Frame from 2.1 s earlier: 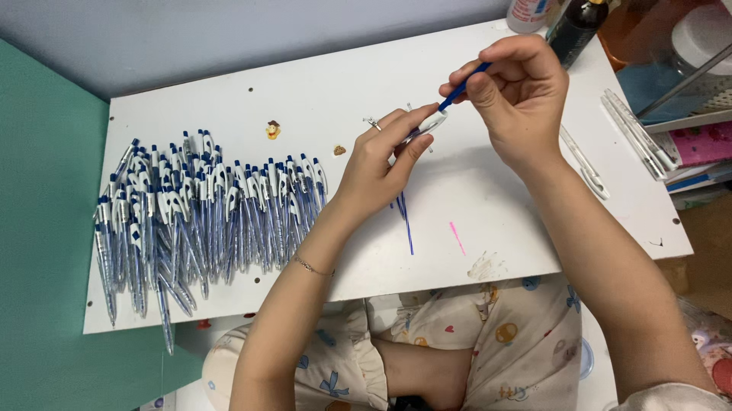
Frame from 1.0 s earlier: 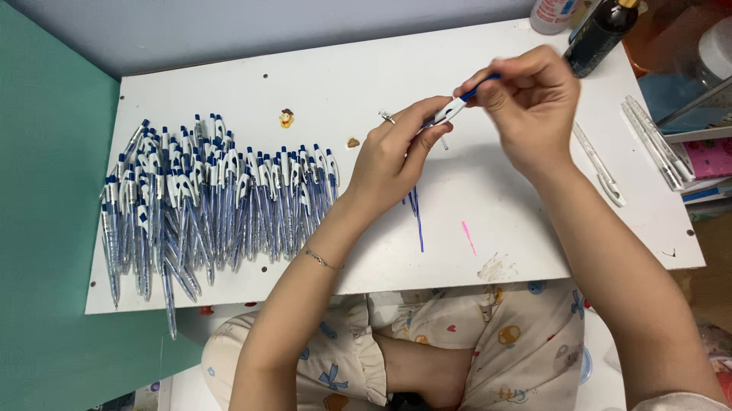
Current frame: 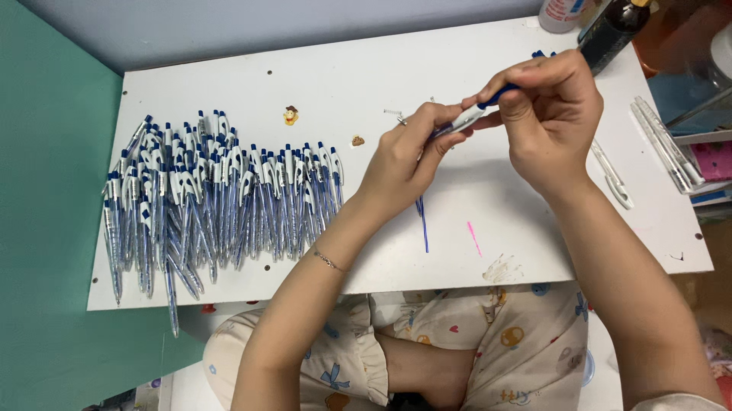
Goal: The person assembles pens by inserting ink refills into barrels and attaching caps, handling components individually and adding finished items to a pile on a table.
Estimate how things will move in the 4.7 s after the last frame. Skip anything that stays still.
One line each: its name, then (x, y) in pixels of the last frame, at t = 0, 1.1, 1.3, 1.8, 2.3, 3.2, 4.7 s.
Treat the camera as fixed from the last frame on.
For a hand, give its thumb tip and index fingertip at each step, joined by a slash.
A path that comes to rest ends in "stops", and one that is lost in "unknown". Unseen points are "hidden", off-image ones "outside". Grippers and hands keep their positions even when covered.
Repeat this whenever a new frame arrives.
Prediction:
clear pen barrel with white clip: (448, 129) (458, 139) (455, 141) (453, 155) (453, 168) (445, 132) hidden
blue pen plunger cap: (496, 96) (493, 88) (492, 89) (477, 102) (476, 95) (476, 81) hidden
left hand: (459, 136)/(458, 117) (466, 143)/(463, 136) (465, 145)/(467, 132) (458, 135)/(463, 143) (458, 145)/(458, 149) (454, 140)/(465, 122) (282, 171)/(253, 160)
right hand: (507, 90)/(518, 80) (482, 94)/(488, 53) (478, 94)/(481, 74) (481, 97)/(466, 93) (484, 109)/(471, 106) (519, 58)/(482, 65) (449, 138)/(452, 139)

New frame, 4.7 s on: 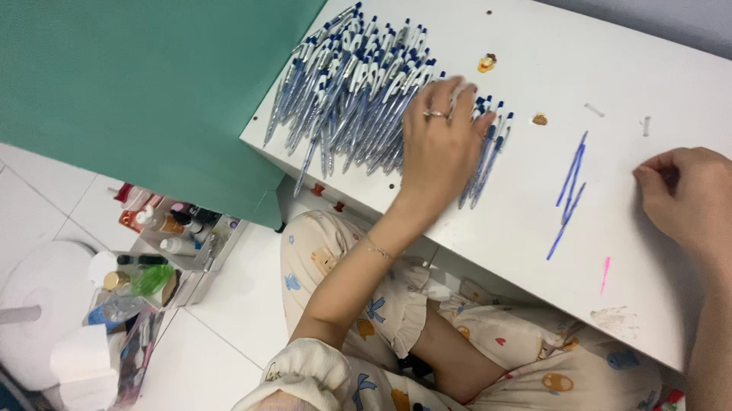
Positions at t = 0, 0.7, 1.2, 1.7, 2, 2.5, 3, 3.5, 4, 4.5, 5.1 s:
clear pen barrel with white clip: hidden hidden hidden outside outside (711, 249) (711, 249) hidden hidden hidden (726, 214)
blue ink refill: hidden hidden hidden (579, 152) (593, 165) (601, 140) (662, 151) (652, 68) (669, 76) (680, 118) (653, 75)
small metal spring: hidden hidden hidden hidden hidden hidden hidden (689, 131) (687, 133) (704, 162) (700, 109)
left hand: (490, 113)/(470, 89) (575, 153)/(615, 141) (567, 157)/(606, 150) (603, 178)/(565, 154) (581, 178)/(569, 179) (614, 124)/(586, 146) (664, 150)/(686, 159) (648, 55)/(660, 48) (665, 69)/(674, 66) (697, 148)/(698, 144) (684, 94)/(680, 88)
right hand: (641, 171)/(643, 173) outside outside outside outside outside outside (687, 136)/outside (676, 138)/(717, 121) (680, 169)/outside outside

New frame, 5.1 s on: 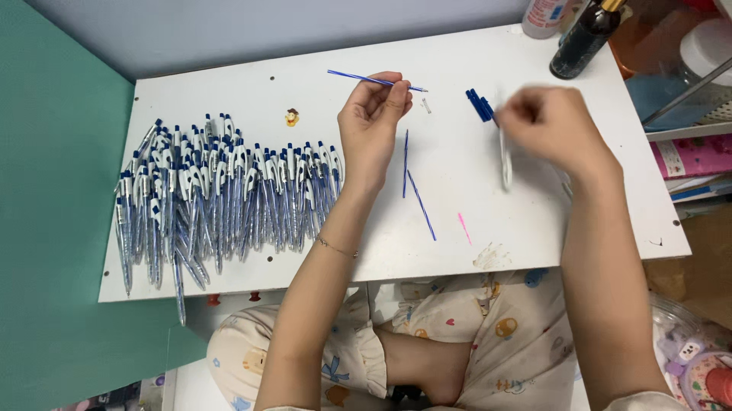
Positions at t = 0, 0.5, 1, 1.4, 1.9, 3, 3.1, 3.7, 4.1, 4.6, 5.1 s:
clear pen barrel with white clip: (503, 139) (491, 75) (427, 100) (399, 113) (417, 125) (458, 138) (468, 133) (452, 131) stops
blue pen plunger cap: (487, 108) (487, 108) (490, 112) (493, 115) (496, 118) (510, 74) (531, 69) (514, 89) (511, 87) (507, 89) (495, 94)
blue ink refill: (376, 81) (367, 79) (334, 70) (394, 42) (390, 49) hidden hidden hidden hidden hidden hidden
left hand: (401, 85)/(400, 81) (396, 83)/(395, 77) (368, 81)/(392, 72) (397, 91)/(414, 75) (415, 118)/(412, 91) (464, 135)/(463, 112) (470, 138)/(477, 126) (466, 131)/(464, 125) (457, 128)/(465, 124) (449, 123)/(463, 123) (450, 123)/(462, 122)
right hand: (506, 116)/(508, 127) (525, 67)/(526, 68) (462, 104)/(465, 105) (479, 103)/(481, 95) (488, 121)/(496, 117) (511, 77)/(512, 63) (536, 68)/(518, 60) (512, 87)/(511, 58) (513, 82)/(508, 49) (498, 85)/(506, 66) (485, 94)/(487, 76)

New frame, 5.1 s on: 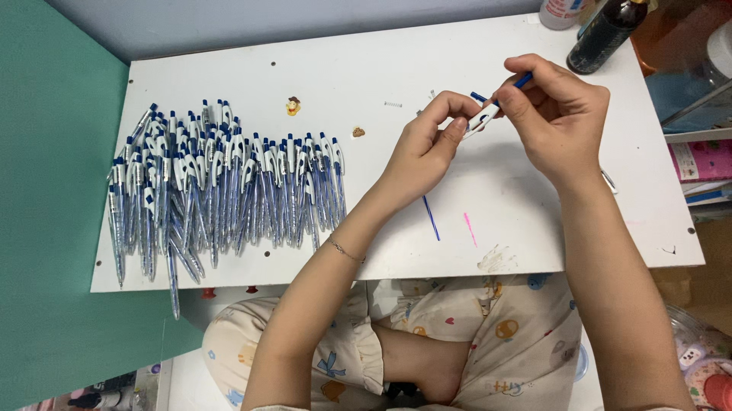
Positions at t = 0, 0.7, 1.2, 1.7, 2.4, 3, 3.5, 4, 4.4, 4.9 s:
clear pen barrel with white clip: (467, 131) (464, 131) (471, 146) (472, 158) (468, 156) (469, 154) (304, 134) hidden hidden hidden
blue pen plunger cap: (514, 88) (512, 92) (526, 92) (530, 99) (509, 106) (510, 101) (315, 100) hidden hidden hidden
blue pen plunger cap: (480, 97) (480, 97) (480, 97) (480, 97) (480, 97) (480, 97) (482, 105) (483, 115) (507, 112) (507, 112)
blue pen plunger cap: (485, 107) (485, 107) (485, 107) (485, 107) (485, 107) (485, 107) (485, 107) (473, 118) (504, 123) (504, 123)
blue ink refill: (430, 215) (430, 215) (430, 215) (430, 215) (430, 215) (430, 215) (430, 215) (430, 215) (430, 215) (462, 186)
small metal spring: (392, 104) (392, 104) (392, 104) (392, 104) (392, 104) (392, 104) (392, 104) (392, 104) (392, 104) (410, 93)
left hand: (463, 118)/(476, 118) (460, 121)/(474, 120) (474, 126)/(490, 126) (482, 134)/(495, 135) (477, 133)/(489, 131) (479, 136)/(494, 129) (304, 149)/(298, 136) (268, 175)/(253, 168) (364, 125)/(362, 116) (388, 115)/(397, 100)
right hand: (502, 88)/(505, 68) (494, 93)/(504, 77) (529, 92)/(532, 43) (537, 91)/(527, 86) (508, 97)/(490, 95) (535, 90)/(493, 85) (494, 118)/(492, 111) (492, 123)/(496, 121) (437, 151)/(450, 152) (453, 185)/(454, 189)

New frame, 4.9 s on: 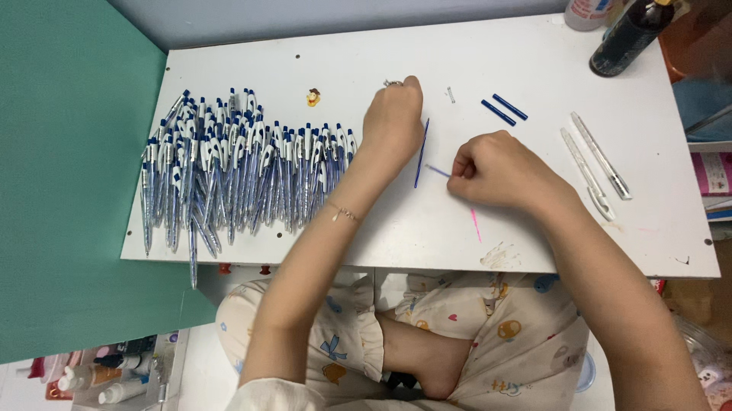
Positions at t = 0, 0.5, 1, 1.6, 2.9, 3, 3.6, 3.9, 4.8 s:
clear pen barrel with white clip: (600, 155) (600, 155) (600, 155) (600, 155) (572, 45) (570, 12) (540, 32) (519, 64) (446, 112)
blue ink refill: (460, 178) (474, 131) (474, 128) (472, 130) (468, 143) (467, 145) (477, 145) (471, 171) hidden
small metal spring: (422, 90) (442, 79) (456, 87) (453, 90) (480, 100) (482, 103) hidden hidden hidden
left hand: (403, 111)/(413, 97) (437, 78)/(439, 77) (453, 87)/(457, 84) (446, 87)/(449, 84) (478, 119)/(473, 101) (480, 122)/(473, 104) (488, 122)/(484, 107) (485, 130)/(495, 104) (441, 89)/(456, 84)
right hand: (460, 181)/(461, 186) (473, 131)/(475, 132) (475, 130)/(477, 133) (475, 133)/(476, 133) outside outside outside (531, 23)/outside (506, 120)/(503, 103)

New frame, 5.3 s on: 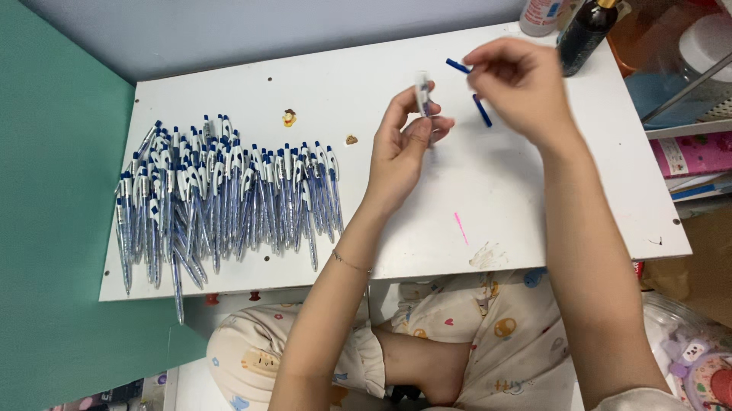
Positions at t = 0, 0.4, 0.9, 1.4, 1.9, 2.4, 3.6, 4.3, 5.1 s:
clear pen barrel with white clip: (428, 120) (450, 132) (462, 142) (463, 147) (462, 148) (454, 145) (455, 153) (462, 151) (461, 151)
blue pen plunger cap: (467, 70) (483, 57) (463, 82) (459, 87) (448, 89) (450, 89) hidden (450, 99) hidden
left hand: (429, 117)/(429, 87) (451, 130)/(455, 121) (464, 140)/(470, 134) (466, 143)/(474, 136) (463, 144)/(473, 137) (456, 144)/(462, 139) (461, 141)/(467, 113) (470, 150)/(478, 131) (468, 149)/(476, 126)
right hand: (474, 71)/(467, 61) (493, 44)/(490, 22) (460, 69)/(464, 53) (447, 82)/(457, 59) (443, 93)/(446, 76) (441, 90)/(455, 79) (436, 106)/(440, 105) (454, 90)/(448, 103) (452, 95)/(449, 106)

